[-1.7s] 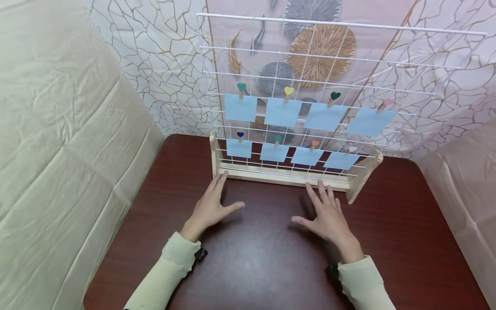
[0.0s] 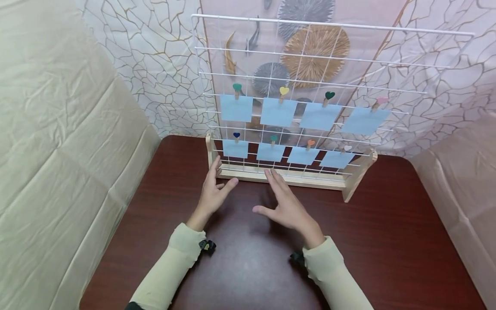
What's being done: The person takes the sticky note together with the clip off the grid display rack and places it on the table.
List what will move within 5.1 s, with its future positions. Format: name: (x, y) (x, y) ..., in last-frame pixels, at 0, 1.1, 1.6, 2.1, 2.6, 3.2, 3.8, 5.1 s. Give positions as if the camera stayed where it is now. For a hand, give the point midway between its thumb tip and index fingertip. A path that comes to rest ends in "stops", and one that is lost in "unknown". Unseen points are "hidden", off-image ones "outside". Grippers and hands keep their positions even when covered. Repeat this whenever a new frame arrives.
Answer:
left hand: (234, 165) (233, 153) (233, 150) (232, 147) (230, 147) (229, 146) (229, 146) (231, 149)
right hand: (264, 188) (248, 168) (248, 158) (245, 150) (241, 144) (240, 141) (241, 136) (241, 134)

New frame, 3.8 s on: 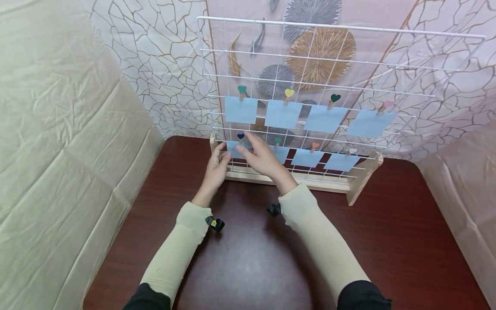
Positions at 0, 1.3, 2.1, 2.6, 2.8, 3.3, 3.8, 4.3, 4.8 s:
light blue sticky note: (236, 150) (237, 152) (238, 155) (236, 164) (236, 164) (235, 176) (231, 183) (226, 189) (224, 194)
dark blue heart clip: (241, 138) (241, 139) (248, 141) (254, 147) (258, 151) (272, 160) (284, 169) (300, 181) (308, 197)
left hand: (233, 147) (235, 151) (233, 154) (232, 160) (231, 163) (230, 175) (227, 180) (222, 186) (218, 192)
right hand: (245, 137) (245, 135) (252, 135) (259, 140) (263, 144) (278, 154) (289, 163) (306, 175) (315, 189)

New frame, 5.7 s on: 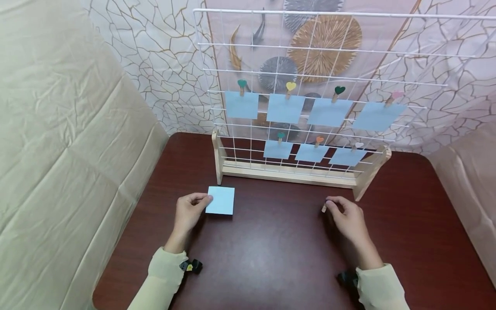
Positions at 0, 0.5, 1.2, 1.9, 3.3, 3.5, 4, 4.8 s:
light blue sticky note: (220, 200) (218, 205) (212, 211) (209, 214) stops
dark blue heart clip: (325, 208) (330, 214) (339, 224) (346, 226) stops
left hand: (217, 196) (214, 199) (209, 204) (206, 208) (204, 211) (204, 211) (204, 209) (210, 199)
right hand: (331, 198) (335, 204) (344, 215) (350, 219) (352, 217) (352, 216) (351, 215) (347, 201)

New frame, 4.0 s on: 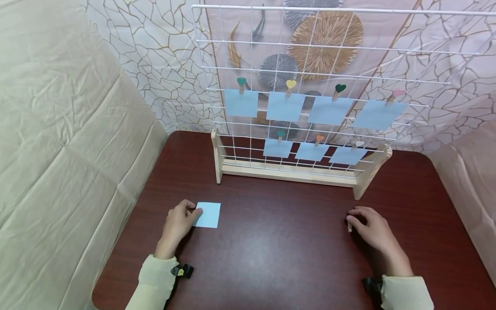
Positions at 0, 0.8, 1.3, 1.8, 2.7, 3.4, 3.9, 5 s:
left hand: (204, 208) (209, 198) (219, 182) (226, 173) (239, 169) (253, 164) (259, 160) (265, 153)
right hand: (351, 214) (348, 200) (337, 193) (333, 186) (323, 170) (313, 162) (304, 155) (291, 143)

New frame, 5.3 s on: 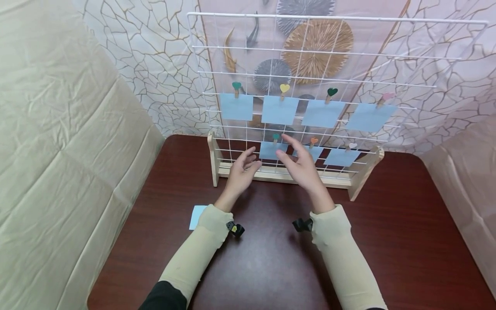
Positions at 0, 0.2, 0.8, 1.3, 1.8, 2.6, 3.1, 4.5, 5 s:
light blue sticky note: (272, 151) (272, 151) (272, 151) (272, 151) (270, 152) (270, 152) (270, 152) (265, 157) (261, 161)
teal heart clip: (275, 139) (275, 139) (275, 139) (275, 139) (277, 139) (277, 140) (277, 140) (279, 145) (281, 149)
left hand: (263, 154) (263, 154) (266, 152) (267, 153) (268, 154) (267, 153) (267, 153) (259, 159) (255, 162)

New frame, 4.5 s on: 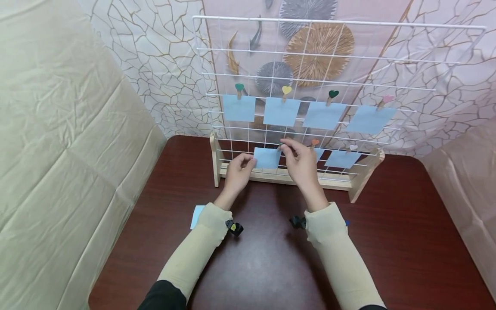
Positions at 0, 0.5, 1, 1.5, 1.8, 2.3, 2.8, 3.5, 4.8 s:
light blue sticky note: (267, 158) (263, 161) (261, 164) (256, 168) (253, 173) (247, 179) (245, 184) (240, 193) (238, 204)
teal heart clip: (281, 146) (283, 150) (282, 156) (288, 163) (291, 165) (300, 172) (315, 183) (332, 195) (351, 210)
left hand: (261, 160) (256, 162) (254, 165) (250, 169) (247, 173) (241, 179) (239, 184) (235, 192) (234, 201)
right hand: (285, 142) (288, 146) (289, 150) (294, 157) (298, 160) (307, 167) (322, 177) (338, 189) (358, 203)

